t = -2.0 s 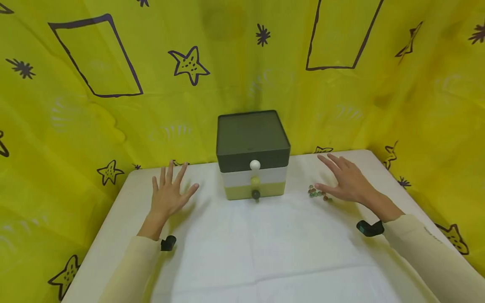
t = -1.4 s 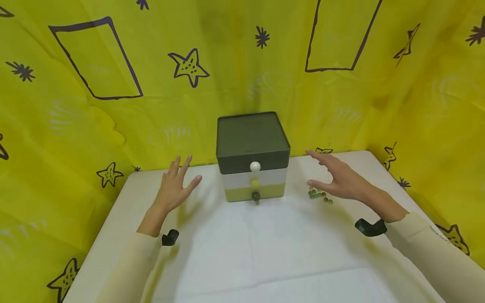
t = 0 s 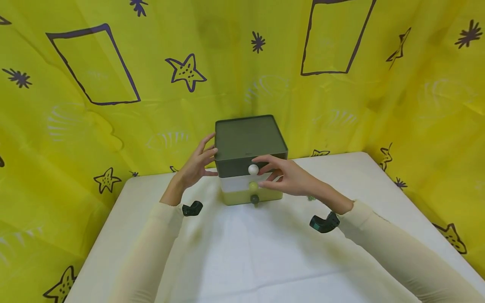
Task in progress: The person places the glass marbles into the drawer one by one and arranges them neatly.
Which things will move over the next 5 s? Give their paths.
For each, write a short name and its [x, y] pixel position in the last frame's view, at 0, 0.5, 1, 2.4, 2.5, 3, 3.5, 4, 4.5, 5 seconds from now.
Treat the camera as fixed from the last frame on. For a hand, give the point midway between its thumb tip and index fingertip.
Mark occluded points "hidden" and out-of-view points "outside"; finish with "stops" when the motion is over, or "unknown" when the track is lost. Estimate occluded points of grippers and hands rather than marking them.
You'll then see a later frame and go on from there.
dark green drawer with white knob: [252, 164] [251, 165] [252, 165] [253, 173] [254, 175] [255, 180] stops
right hand: [260, 175] [256, 175] [255, 174] [259, 191] [259, 193] [262, 205] [263, 212] [264, 212] [281, 210] [300, 201]

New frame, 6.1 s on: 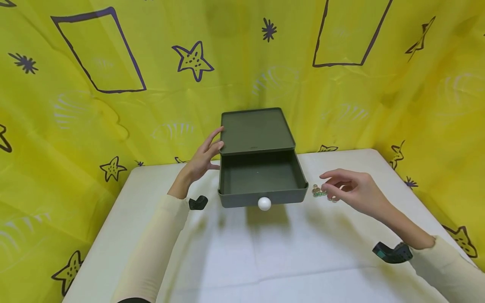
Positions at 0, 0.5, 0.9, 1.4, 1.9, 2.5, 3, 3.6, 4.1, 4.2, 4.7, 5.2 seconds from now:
green glass marble: [335, 199] [335, 199] [335, 199] [335, 199] [333, 198] [334, 198] [335, 198] [342, 190] [345, 178] [346, 175] [351, 160] [351, 142]
right hand: [327, 187] [333, 188] [337, 192] [338, 196] [338, 200] [340, 201] [339, 200] [346, 193] [350, 180] [351, 177] [356, 163] [356, 145]

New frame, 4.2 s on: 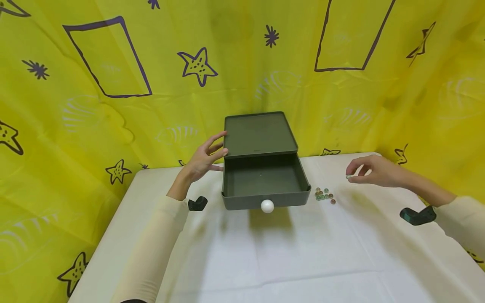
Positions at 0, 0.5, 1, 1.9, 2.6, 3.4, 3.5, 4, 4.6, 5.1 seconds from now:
green glass marble: [348, 177] [353, 162] [352, 144] [331, 130] [296, 128] [258, 141] [253, 143] [240, 154] [239, 157] [242, 183]
right hand: [353, 180] [359, 165] [358, 148] [337, 134] [302, 132] [262, 146] [258, 148] [243, 158] [240, 163] [239, 161]

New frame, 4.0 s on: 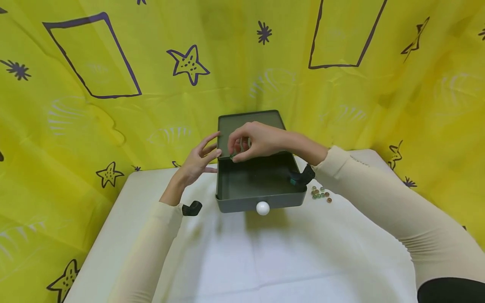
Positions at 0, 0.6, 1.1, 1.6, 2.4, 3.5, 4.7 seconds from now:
green glass marble: [232, 157] [231, 161] [233, 189] [233, 189] hidden hidden hidden
right hand: [237, 159] [233, 164] [232, 163] [235, 156] [266, 140] [317, 151] [333, 187]

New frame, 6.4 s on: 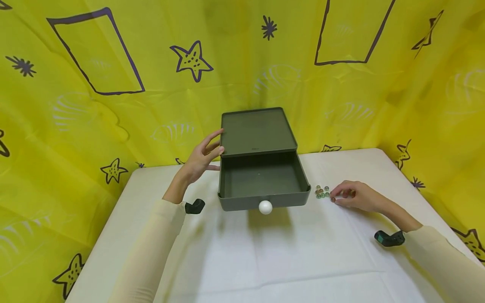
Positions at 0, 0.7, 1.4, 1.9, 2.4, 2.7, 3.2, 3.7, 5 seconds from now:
amber glass marble: [333, 199] [333, 199] [332, 195] [336, 170] [335, 148] [337, 136] [338, 122] [329, 116] [266, 136]
right hand: [338, 201] [338, 202] [338, 195] [341, 173] [342, 151] [343, 141] [345, 126] [336, 120] [272, 139]

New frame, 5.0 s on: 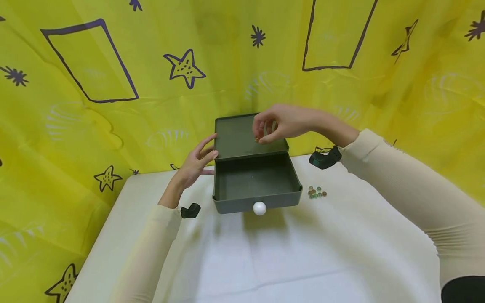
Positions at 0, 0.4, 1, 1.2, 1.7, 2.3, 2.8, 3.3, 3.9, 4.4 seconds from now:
amber glass marble: [257, 139] [241, 150] [231, 160] [229, 162] [226, 167] [225, 170] [229, 198] hidden hidden hidden
right hand: [263, 142] [246, 153] [237, 162] [234, 164] [230, 169] [230, 169] [230, 167] [241, 159] [273, 146] [298, 148]

